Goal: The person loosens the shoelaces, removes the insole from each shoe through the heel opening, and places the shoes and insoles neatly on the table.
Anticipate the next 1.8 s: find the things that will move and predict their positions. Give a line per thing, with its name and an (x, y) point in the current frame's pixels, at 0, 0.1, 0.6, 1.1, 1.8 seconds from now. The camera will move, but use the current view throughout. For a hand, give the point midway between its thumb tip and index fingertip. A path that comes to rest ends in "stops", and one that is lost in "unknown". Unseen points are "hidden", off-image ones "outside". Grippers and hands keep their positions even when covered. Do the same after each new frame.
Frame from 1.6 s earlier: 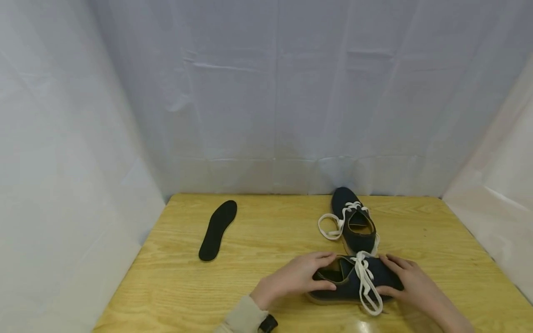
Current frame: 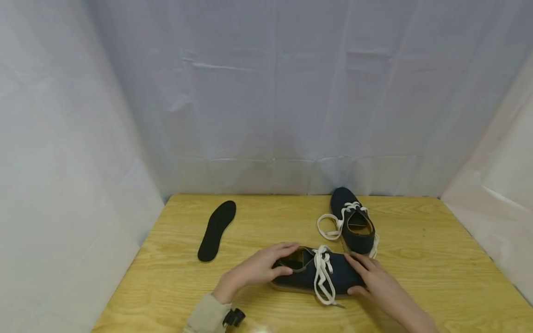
navy canvas shoe: (317, 272) (316, 272) (304, 268) (301, 264) (299, 261)
white shoelace: (323, 271) (321, 271) (310, 266) (307, 263) (306, 259)
left hand: (289, 254) (288, 254) (278, 249) (275, 248) (273, 245)
right hand: (335, 268) (335, 267) (325, 264) (322, 259) (315, 253)

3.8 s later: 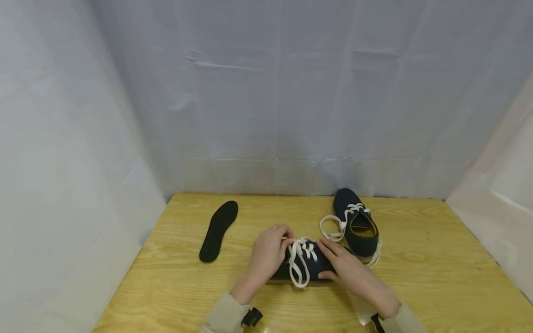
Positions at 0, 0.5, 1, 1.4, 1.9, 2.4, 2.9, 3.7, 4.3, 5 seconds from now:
left hand: (286, 237) (278, 220) (281, 221) (289, 234) (290, 242) (288, 239) (285, 235) (275, 220) (270, 217) (274, 245)

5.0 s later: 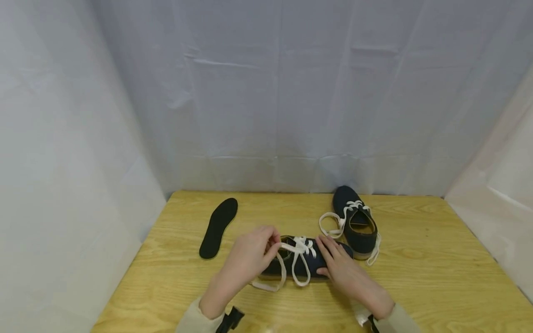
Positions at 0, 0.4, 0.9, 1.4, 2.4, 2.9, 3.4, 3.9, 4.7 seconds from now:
left hand: (272, 242) (284, 240) (288, 237) (286, 233) (290, 237) (287, 243) (290, 218) (300, 217) (289, 226)

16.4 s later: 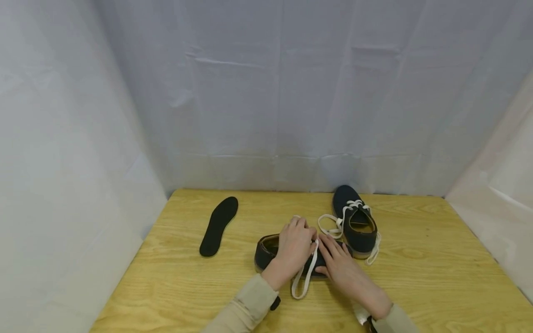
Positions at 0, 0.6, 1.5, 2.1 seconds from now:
white shoelace: (311, 261) (317, 256) (317, 250) (310, 258)
left hand: (307, 237) (313, 229) (313, 218) (308, 262)

